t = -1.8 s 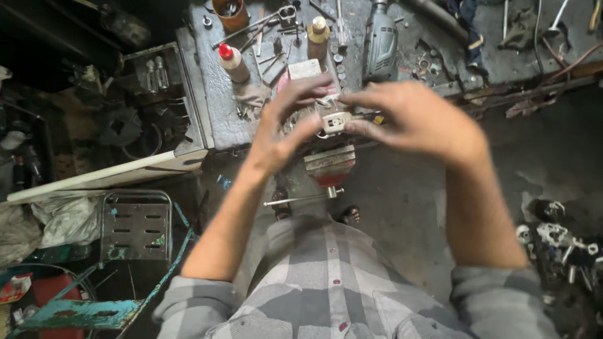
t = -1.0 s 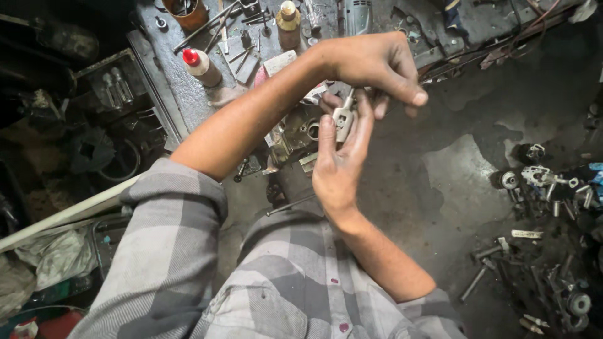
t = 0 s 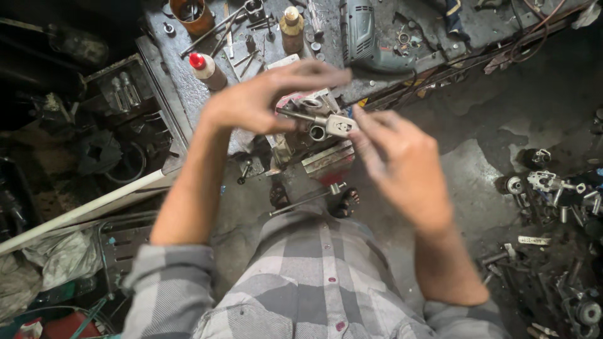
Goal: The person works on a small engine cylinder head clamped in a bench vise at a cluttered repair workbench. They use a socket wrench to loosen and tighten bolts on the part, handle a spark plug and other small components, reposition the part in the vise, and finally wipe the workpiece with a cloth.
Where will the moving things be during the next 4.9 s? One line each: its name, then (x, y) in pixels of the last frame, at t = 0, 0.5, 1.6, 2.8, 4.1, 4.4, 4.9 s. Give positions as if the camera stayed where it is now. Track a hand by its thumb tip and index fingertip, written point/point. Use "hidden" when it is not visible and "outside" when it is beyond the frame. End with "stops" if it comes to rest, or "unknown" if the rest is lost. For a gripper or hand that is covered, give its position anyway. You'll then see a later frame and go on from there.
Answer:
left hand: (303, 133)/(344, 85) (392, 37)/(393, 19) (299, 139)/(352, 106) (316, 175)/(324, 124) (348, 81)/(349, 53) (319, 174)/(335, 115) (314, 119)/(344, 75)
right hand: (350, 136)/(352, 104) (328, 125)/(334, 94) (341, 131)/(354, 115) (333, 149)/(333, 105) (332, 135)/(337, 106) (340, 143)/(347, 107) (338, 141)/(333, 116)

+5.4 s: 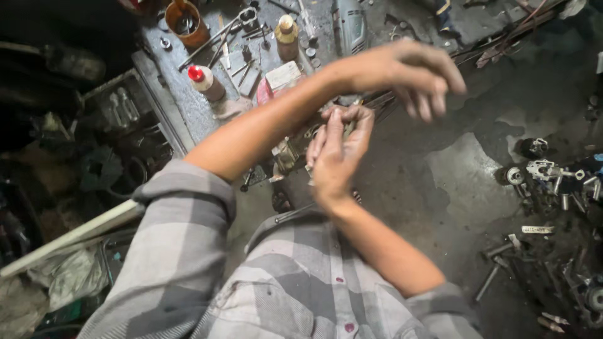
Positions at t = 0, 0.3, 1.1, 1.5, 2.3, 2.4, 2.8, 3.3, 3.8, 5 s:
silver tap wrench: (334, 135) (342, 131) (350, 131) (340, 138) (338, 129) (340, 130) (346, 130) (342, 130) stops
left hand: (427, 83)/(443, 88) (361, 98)/(358, 67) (331, 104)/(343, 77) (422, 81)/(435, 83) (302, 133)/(352, 120) (305, 131)/(352, 122) (297, 56)/(315, 53) (365, 45)/(367, 36) (309, 151)/(353, 117) (346, 146)/(329, 100)
right hand: (339, 116)/(346, 113) (337, 137)/(340, 111) (339, 140)/(330, 102) (338, 116)/(347, 109) (319, 141)/(355, 120) (322, 140)/(353, 125) (334, 140)/(320, 112) (343, 126)/(340, 109) (323, 145)/(354, 116) (338, 142)/(338, 113)

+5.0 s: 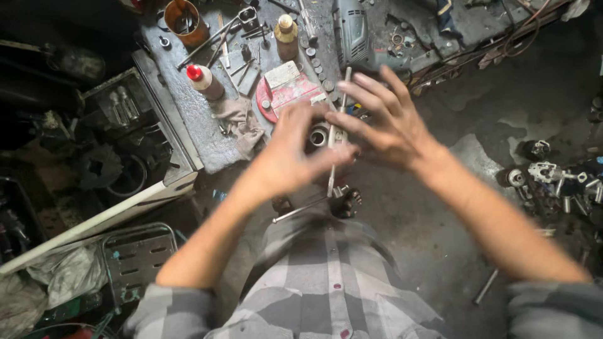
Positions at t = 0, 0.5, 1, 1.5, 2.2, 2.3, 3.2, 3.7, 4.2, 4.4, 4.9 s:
silver tap wrench: (338, 135) (334, 129) (339, 128) (338, 125) (335, 131) (338, 132) (336, 138) (335, 126) (329, 126) (330, 131) (330, 134)
left hand: (342, 146)/(326, 100) (289, 131)/(348, 116) (304, 51)/(313, 48) (342, 78)/(338, 52) (284, 136)/(341, 116) (295, 146)/(340, 106) (311, 43)/(318, 32) (377, 151)/(320, 128) (325, 166)/(315, 117) (316, 167)/(323, 115) (295, 145)/(334, 124)
right hand: (335, 143)/(334, 113) (314, 140)/(350, 111) (329, 139)/(317, 110) (336, 132)/(328, 109) (319, 144)/(345, 118) (325, 145)/(341, 107) (324, 143)/(317, 119) (346, 127)/(320, 106) (339, 138)/(334, 102) (331, 144)/(335, 107) (319, 144)/(353, 126)

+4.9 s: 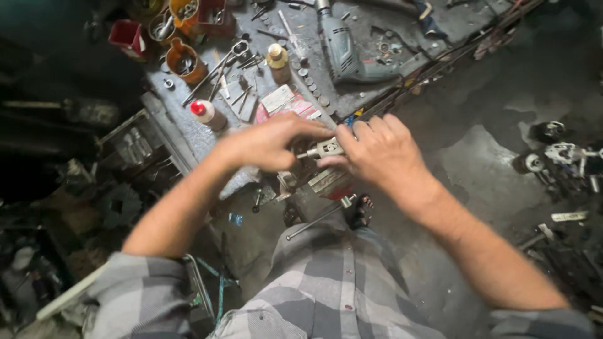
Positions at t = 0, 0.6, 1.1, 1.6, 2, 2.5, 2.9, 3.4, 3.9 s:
silver tap wrench: (329, 148) (334, 143) (335, 138) (335, 139) (339, 146) (340, 148) (337, 146) (335, 147) (328, 148)
left hand: (297, 162)/(332, 138) (302, 73)/(312, 59) (363, 35)/(374, 25) (338, 184)/(325, 134) (301, 149)/(343, 134) (330, 68)/(335, 69) (303, 71)/(308, 58) (356, 184)/(320, 139) (305, 184)/(325, 138)
right hand: (320, 159)/(350, 138) (321, 156)/(307, 122) (324, 143)/(324, 125) (346, 153)/(329, 119) (328, 158)/(349, 139) (328, 150)/(325, 131) (333, 153)/(325, 134) (342, 153)/(320, 128) (334, 157)/(340, 124)

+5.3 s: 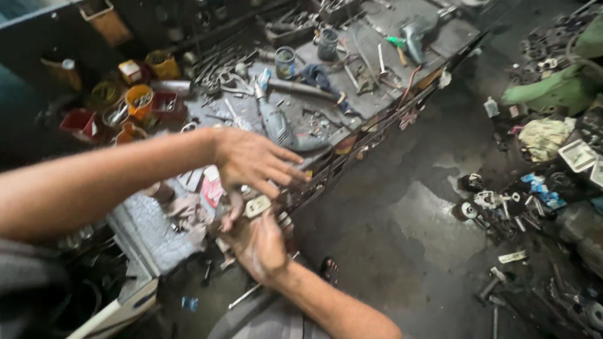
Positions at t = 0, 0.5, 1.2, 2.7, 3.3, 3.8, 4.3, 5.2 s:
silver tap wrench: (257, 205) (258, 205) (250, 202) hidden (259, 200) (255, 190) (263, 193) (261, 203)
left hand: (237, 221)/(277, 196) (264, 221)/(243, 181) (253, 239)/(244, 228) (324, 270)/(334, 250) (244, 191)/(236, 186) (339, 292)/(332, 275) (254, 318)/(252, 310) (247, 264)/(234, 249)
right hand: (274, 199)/(230, 210) (251, 184)/(265, 222) (218, 172)/(229, 174) (171, 220)/(162, 210) (299, 215)/(296, 224) (201, 251)/(199, 237) (286, 136)/(302, 155) (273, 238)/(267, 235)

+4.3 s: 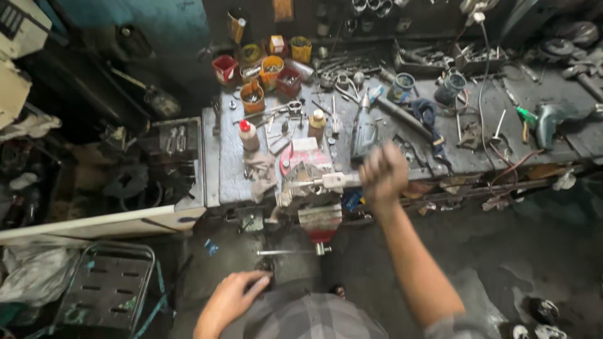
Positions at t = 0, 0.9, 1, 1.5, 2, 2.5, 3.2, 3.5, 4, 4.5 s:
silver tap wrench: (334, 181) (329, 186) (329, 186) (328, 186) (332, 186) (330, 188) (313, 185) stops
left hand: (268, 280)/(269, 274) (292, 228)/(289, 211) (310, 226)/(304, 205) (313, 161)/(321, 155) (320, 189)/(331, 174) (297, 202)/(300, 196) (294, 140)/(296, 137) (322, 149)/(320, 143) (294, 190)/(308, 165) (283, 192)/(306, 176)
right hand: (379, 144)/(384, 167) (324, 219)/(321, 214) (345, 189)/(341, 180) (339, 217)/(340, 215) (347, 218)/(350, 212) (344, 190)/(356, 173) (339, 233)/(334, 228) (301, 230)/(298, 221) (311, 205)/(316, 187) (312, 198)/(316, 180)

